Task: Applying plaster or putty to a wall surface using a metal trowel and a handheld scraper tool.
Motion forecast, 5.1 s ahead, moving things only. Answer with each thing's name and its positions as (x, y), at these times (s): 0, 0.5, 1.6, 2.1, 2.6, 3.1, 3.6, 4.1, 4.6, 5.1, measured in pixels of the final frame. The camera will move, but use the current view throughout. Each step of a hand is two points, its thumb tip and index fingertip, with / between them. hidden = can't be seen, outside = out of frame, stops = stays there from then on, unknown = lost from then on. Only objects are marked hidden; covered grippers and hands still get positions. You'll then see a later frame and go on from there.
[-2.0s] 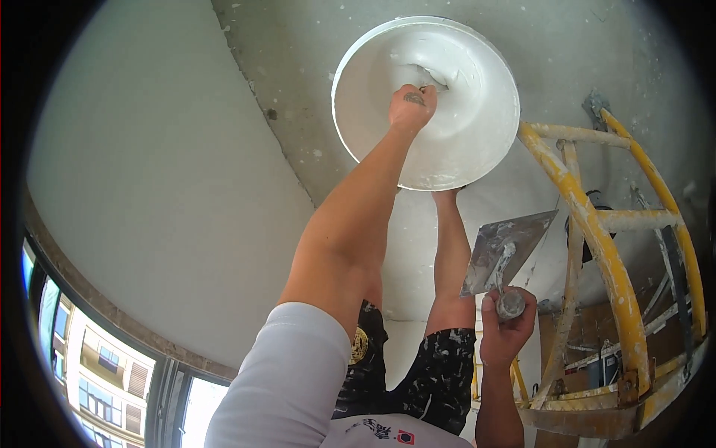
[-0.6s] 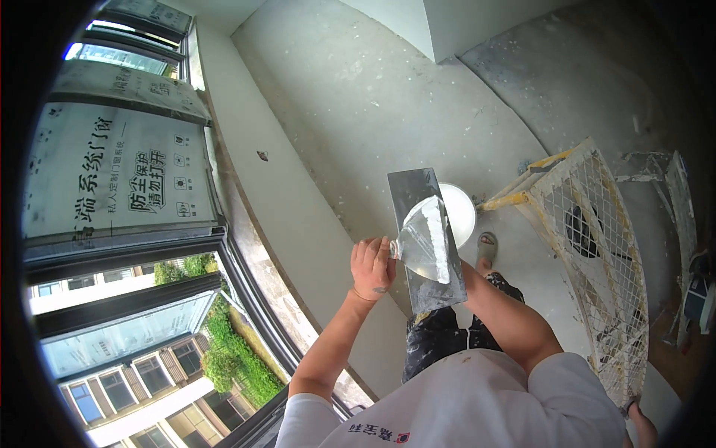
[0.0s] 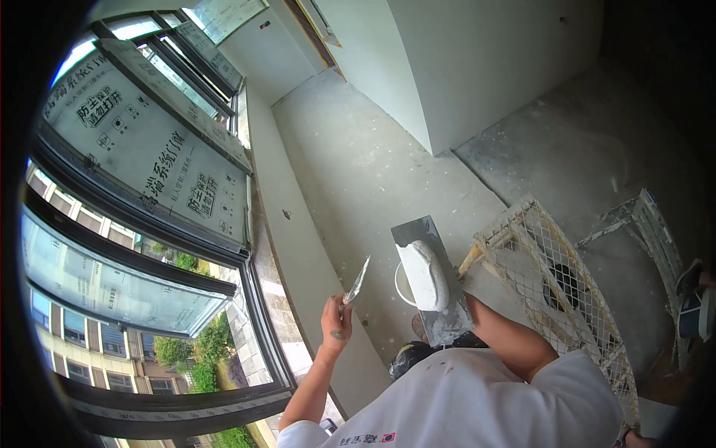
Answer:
rectangular metal trowel: (432, 280) (448, 348) outside outside outside outside outside outside outside outside
wide-blade metal scraper: (357, 284) (400, 367) outside outside outside outside outside outside outside outside
left hand: (350, 304)/(346, 297) (402, 386)/(412, 386) outside outside outside outside outside outside outside outside
right hand: (461, 272)/(449, 276) (481, 338)/(473, 346) outside outside outside outside outside outside outside outside

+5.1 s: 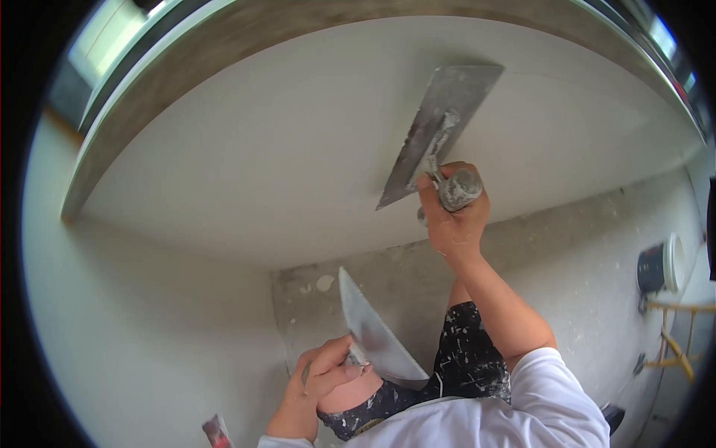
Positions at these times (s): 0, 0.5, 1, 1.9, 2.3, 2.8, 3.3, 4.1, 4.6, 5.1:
rectangular metal trowel: (440, 132) (224, 150) (328, 212) (400, 214) (403, 237) (372, 265) (401, 269) (342, 264) (327, 259) (304, 242)
wide-blade metal scraper: (375, 336) (314, 383) (258, 347) (350, 301) (282, 265) (296, 298) (308, 307) (373, 317) (349, 309) (338, 326)
left hand: (362, 369)/(371, 355) (325, 427)/(334, 415) (271, 389)/(281, 384) (340, 329)/(359, 336) (285, 309)/(310, 309) (295, 308)/(282, 296) (273, 321)/(264, 312) (373, 370)/(361, 356) (351, 359)/(340, 348) (342, 374)/(334, 363)
right hand: (426, 178)/(439, 180) (229, 197)/(245, 181) (336, 240)/(338, 225) (390, 236)/(379, 207) (434, 256)/(424, 255) (387, 303)/(365, 278) (396, 283)/(379, 253) (342, 280)/(340, 267) (327, 277)/(326, 260) (303, 267)/(307, 243)

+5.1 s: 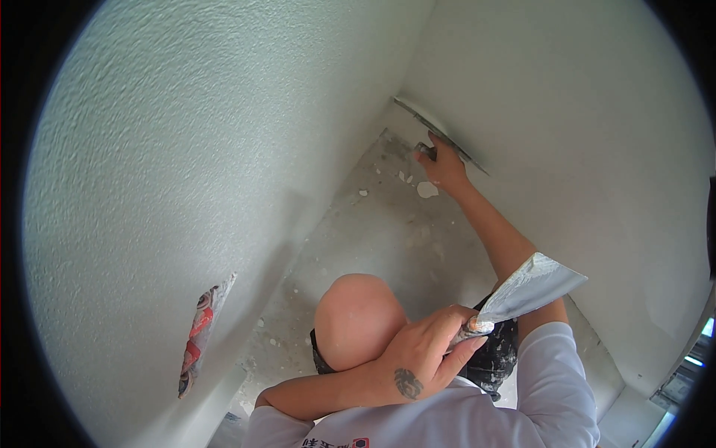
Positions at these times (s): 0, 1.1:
rectangular metal trowel: (436, 133) (650, 165)
wide-blade metal scraper: (524, 292) (473, 230)
left hand: (478, 340)/(474, 321) (416, 270)/(424, 273)
right hand: (416, 153)/(433, 135) (646, 192)/(635, 152)

